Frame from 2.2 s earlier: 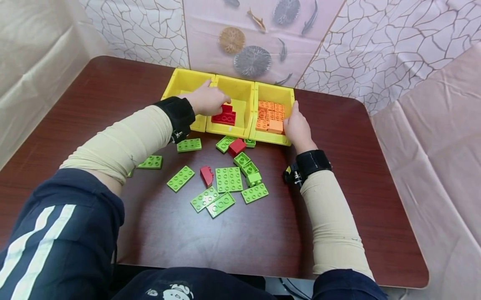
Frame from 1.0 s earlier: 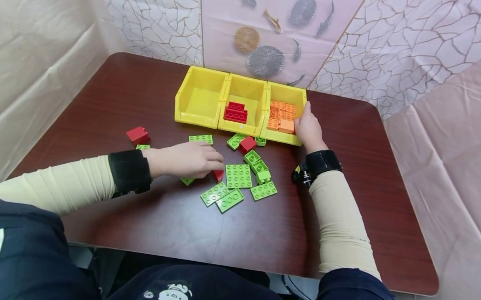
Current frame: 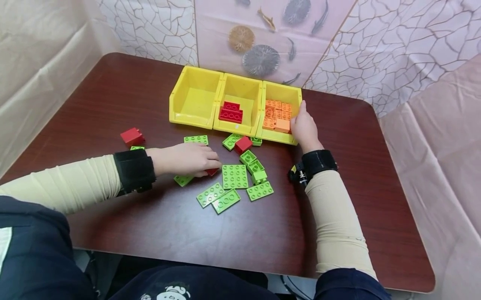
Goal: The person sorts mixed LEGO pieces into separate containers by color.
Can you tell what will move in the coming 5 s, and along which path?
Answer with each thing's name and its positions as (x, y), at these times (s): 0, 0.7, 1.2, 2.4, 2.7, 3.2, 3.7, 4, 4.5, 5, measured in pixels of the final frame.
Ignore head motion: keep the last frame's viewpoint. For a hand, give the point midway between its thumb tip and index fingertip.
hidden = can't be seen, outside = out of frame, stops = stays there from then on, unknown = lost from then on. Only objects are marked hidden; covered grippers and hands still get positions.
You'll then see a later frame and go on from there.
narrow red brick: (212, 172) (239, 92) (236, 101) (231, 106) stops
chunky red brick: (243, 144) (243, 144) (243, 144) (243, 144) (246, 146) (250, 145) (251, 132) (248, 107) (237, 98) (236, 100)
left hand: (220, 170) (245, 95) (243, 100) (251, 133) (252, 142) (253, 145) (254, 131) (253, 107) (243, 96) (240, 101)

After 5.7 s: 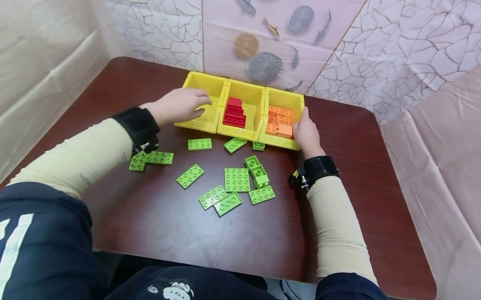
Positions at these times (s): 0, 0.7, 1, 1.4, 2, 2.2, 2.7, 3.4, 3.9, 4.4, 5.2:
chunky red brick: (138, 136) (138, 136) (140, 138) (142, 126) (228, 97) (242, 105) (239, 109) (233, 103) stops
flat green plate: (138, 162) (138, 162) (138, 162) (138, 162) (138, 162) (138, 162) (138, 162) (138, 162) (138, 162) (135, 159) (139, 146)
left hand: (212, 110) (148, 131) (149, 136) (153, 127) (233, 100) (247, 106) (244, 110) (221, 108) (161, 127) (146, 150) (148, 147)

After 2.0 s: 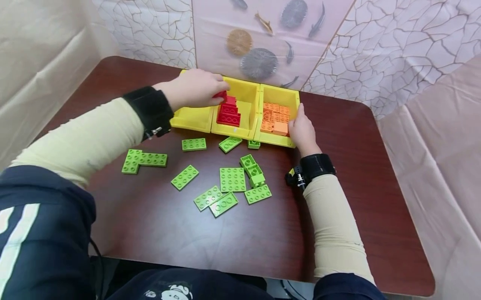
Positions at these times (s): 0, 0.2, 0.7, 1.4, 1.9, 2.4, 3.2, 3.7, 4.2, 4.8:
chunky red brick: (221, 95) (235, 103) (233, 108) (227, 101) stops
flat green plate: (132, 162) (132, 162) (132, 162) (132, 162) (132, 162) (126, 161) (130, 148) (174, 111) (198, 111) (202, 117)
left hand: (226, 98) (240, 104) (238, 108) (214, 107) (153, 128) (138, 151) (140, 149) (181, 114) (207, 113) (207, 115)

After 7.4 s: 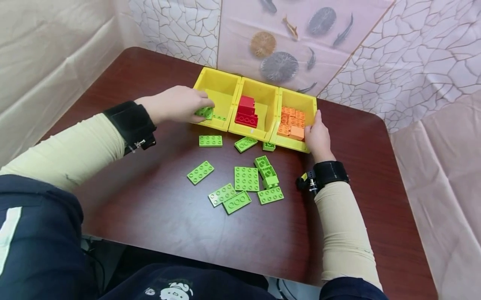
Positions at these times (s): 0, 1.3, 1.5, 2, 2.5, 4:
flat green plate: (204, 112) (224, 113) (224, 115) (219, 116) stops
flat green plate: (210, 141) (210, 141) (210, 141) (210, 141) (210, 141) (215, 110)
left hand: (213, 118) (226, 118) (228, 119) (229, 113) (219, 122) (222, 115)

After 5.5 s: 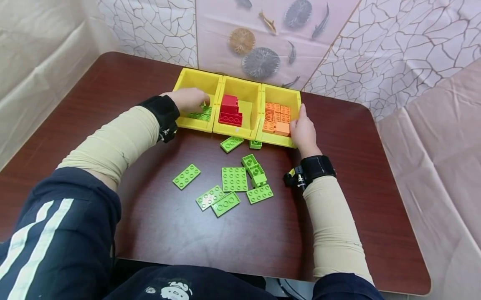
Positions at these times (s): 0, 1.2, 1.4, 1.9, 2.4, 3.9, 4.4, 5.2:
flat green plate: (186, 176) (186, 176) (186, 176) (188, 177) (193, 172) (204, 108) (205, 112) (203, 114)
left hand: (210, 111) (203, 140) (197, 155) (194, 175) (197, 173) (211, 109) (211, 111) (206, 106)

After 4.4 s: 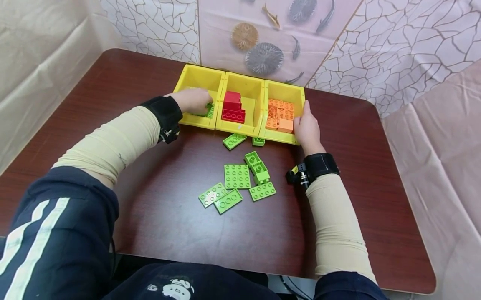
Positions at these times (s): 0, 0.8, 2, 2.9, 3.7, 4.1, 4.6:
flat green plate: (231, 177) (231, 177) (231, 177) (226, 174) (205, 151) (203, 105) (210, 93)
left hand: (213, 109) (209, 103) (208, 111) (230, 167) (205, 149) (203, 107) (210, 95)

